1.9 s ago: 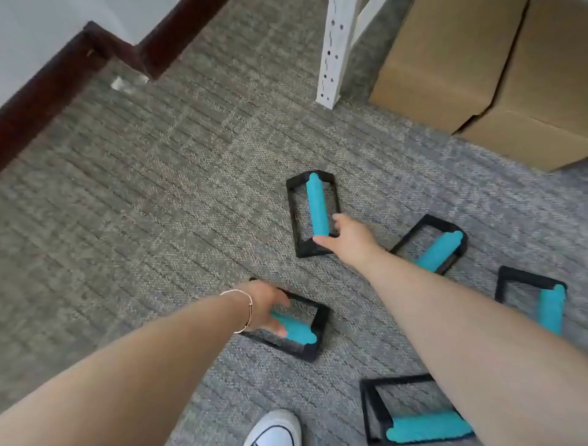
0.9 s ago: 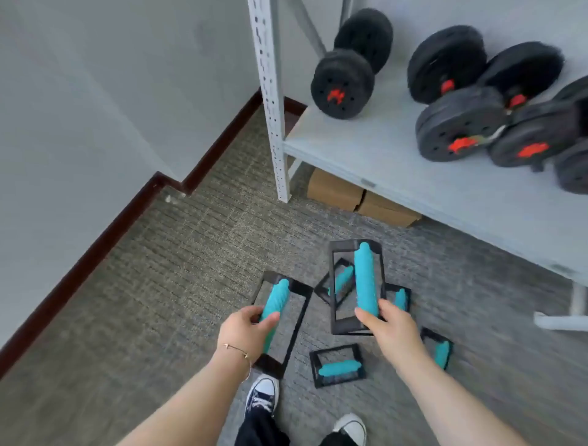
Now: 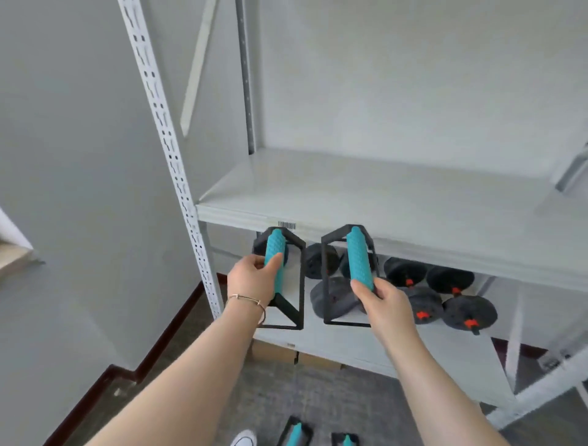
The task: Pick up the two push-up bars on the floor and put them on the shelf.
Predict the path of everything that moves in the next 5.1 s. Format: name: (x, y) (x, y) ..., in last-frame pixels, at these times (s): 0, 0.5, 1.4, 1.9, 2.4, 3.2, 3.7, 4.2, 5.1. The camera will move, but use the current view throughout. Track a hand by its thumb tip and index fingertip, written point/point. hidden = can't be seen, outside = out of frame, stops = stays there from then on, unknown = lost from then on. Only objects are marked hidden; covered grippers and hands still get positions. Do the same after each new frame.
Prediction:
black push-up bar with teal grip: (277, 273) (263, 178) (259, 178) stops
black push-up bar with teal grip: (352, 271) (315, 180) (307, 185) stops
black push-up bar with teal grip: (295, 434) (295, 434) (295, 434) (295, 434) (295, 434) (294, 441) (306, 444) (345, 410) (384, 207)
black push-up bar with teal grip: (345, 440) (345, 440) (345, 440) (345, 440) (345, 440) outside outside (404, 435) (453, 218)
left hand: (280, 254)/(271, 263) (260, 157)/(258, 169) (265, 168)/(256, 158) (324, 260)/(311, 233) (340, 398)/(328, 369) outside/(287, 432) outside/(300, 437) (354, 404)/(340, 398) (393, 199)/(379, 203)
right hand: (353, 285)/(359, 301) (310, 174)/(312, 186) (301, 180)/(321, 180) (353, 270)/(377, 249) (381, 409)/(402, 395) outside outside (403, 439)/(411, 439) (458, 221)/(466, 223)

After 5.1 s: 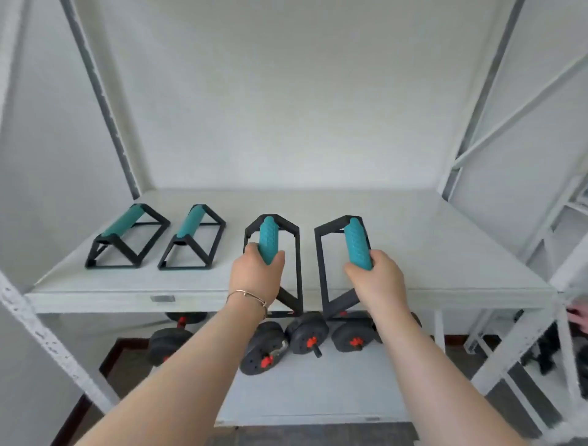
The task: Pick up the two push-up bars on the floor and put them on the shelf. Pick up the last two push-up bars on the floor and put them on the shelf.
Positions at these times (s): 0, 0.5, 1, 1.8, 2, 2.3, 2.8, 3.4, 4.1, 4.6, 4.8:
black push-up bar with teal grip: (272, 260) (266, 224) stops
black push-up bar with teal grip: (347, 262) (317, 224) (316, 222) (322, 224) stops
black push-up bar with teal grip: outside outside outside outside outside outside outside outside outside outside (393, 434)
black push-up bar with teal grip: outside outside outside outside outside outside outside outside outside outside (505, 407)
left hand: (279, 251)/(266, 257) (272, 212)/(264, 218) (277, 214)/(263, 203) outside outside outside outside outside outside (371, 426)/outside (386, 369)/(387, 387)
right hand: (350, 267)/(359, 269) (318, 219)/(321, 217) (313, 215)/(328, 208) outside outside outside outside outside outside outside outside

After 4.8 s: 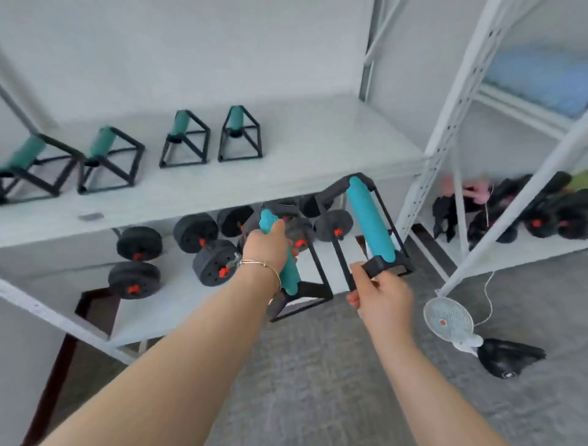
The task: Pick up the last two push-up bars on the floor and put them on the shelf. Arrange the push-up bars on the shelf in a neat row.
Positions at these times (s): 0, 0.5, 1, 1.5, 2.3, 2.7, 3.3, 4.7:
black push-up bar with teal grip: (32, 167) (32, 167) (32, 167) (32, 167) (32, 167) (32, 167) (32, 167) (41, 143)
black push-up bar with teal grip: (109, 157) (109, 157) (109, 157) (109, 157) (109, 157) (109, 157) (109, 157) (128, 122)
black push-up bar with teal grip: (288, 260) (294, 168) (307, 146) (305, 146) (305, 142) (308, 138) stops
black push-up bar with teal grip: (365, 228) (362, 143) (360, 121) (354, 124) (349, 120) (348, 115) (348, 115) hidden
left hand: (280, 220)/(283, 233) (289, 122)/(289, 136) (307, 107)/(308, 118) (307, 106)/(307, 118) (309, 107)/(294, 106) (290, 105)/(277, 96) (174, 110)/(160, 97) (45, 127)/(34, 126)
right hand: (355, 263)/(353, 282) (345, 162)/(344, 178) (352, 129)/(353, 142) (351, 129)/(353, 140) (350, 123)/(359, 131) (327, 113)/(332, 108) (219, 111)/(224, 99) (106, 110)/(109, 99)

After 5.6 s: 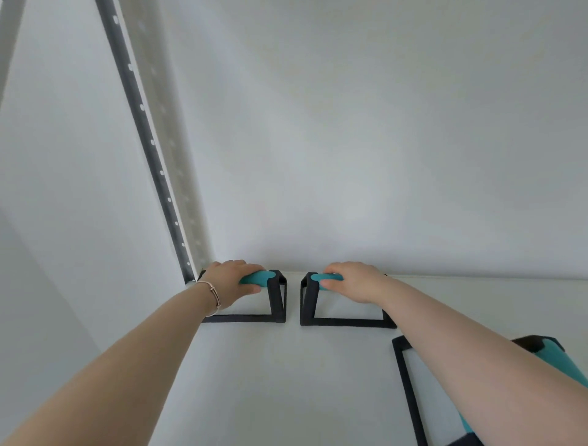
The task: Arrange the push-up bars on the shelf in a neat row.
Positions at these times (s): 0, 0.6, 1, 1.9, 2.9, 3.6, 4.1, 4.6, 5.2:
black push-up bar with teal grip: (347, 295) (341, 286) stops
black push-up bar with teal grip: (441, 395) (441, 395) (441, 395) (441, 395) (441, 395) (441, 395) (453, 396) (416, 396) (251, 362)
black push-up bar with teal grip: (553, 363) (553, 363) (553, 363) (553, 363) (553, 363) (553, 363) (558, 410) (545, 404) (395, 360)
left hand: (258, 282)/(263, 267) (267, 269)/(266, 263) (268, 268)/(267, 262) (269, 267)/(267, 262) (269, 269)/(267, 263) (337, 289)/(309, 265) (491, 359)/(426, 339) (452, 366)/(414, 358) (272, 355)/(281, 333)
right hand: (323, 280)/(325, 277) (317, 267)/(317, 267) (321, 267)/(318, 264) (319, 266)/(318, 265) (320, 267)/(319, 263) (405, 299)/(416, 274) (515, 364)/(552, 339) (503, 358)/(541, 355) (364, 347)/(362, 328)

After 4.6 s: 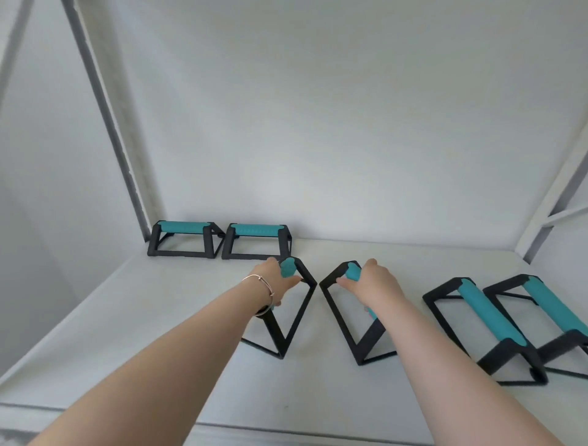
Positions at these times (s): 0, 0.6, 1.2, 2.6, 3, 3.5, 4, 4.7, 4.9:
black push-up bar with teal grip: (277, 302) (173, 278) (164, 279) (166, 269) stops
black push-up bar with teal grip: (364, 308) (286, 279) (276, 286) (268, 277) (265, 277) (260, 276) (256, 275) (250, 275) (250, 275)
left hand: (297, 277)/(278, 275) (178, 267)/(190, 258) (176, 269)/(180, 260) (182, 260)/(185, 251) (181, 260)/(185, 252) (184, 261)/(189, 252) (185, 260)/(189, 252) (183, 227)/(181, 212) (188, 225)/(186, 210)
right hand: (339, 278)/(367, 277) (243, 266)/(248, 257) (216, 267)/(230, 260) (216, 259)/(231, 253) (216, 259)/(230, 254) (214, 259)/(228, 254) (214, 259)/(227, 255) (231, 221)/(249, 211) (240, 224)/(255, 217)

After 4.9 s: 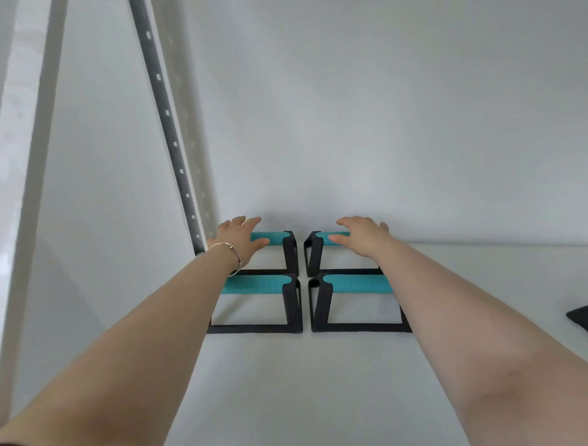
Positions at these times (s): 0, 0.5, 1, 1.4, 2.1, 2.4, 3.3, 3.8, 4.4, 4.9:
left hand: (266, 238)/(256, 218) (263, 237)/(262, 230) (258, 237)/(263, 231) (257, 237)/(262, 231) (257, 236)/(262, 230) (268, 237)/(266, 222) (276, 283)/(278, 271) (278, 283)/(280, 271) (279, 283)/(280, 270) (299, 277)/(288, 247)
right hand: (330, 233)/(340, 222) (332, 234)/(338, 235) (333, 234)/(338, 234) (333, 235)/(336, 235) (334, 235)/(337, 235) (331, 236)/(342, 226) (338, 280)/(342, 275) (341, 280)/(344, 274) (340, 281)/(344, 274) (351, 278)/(362, 254)

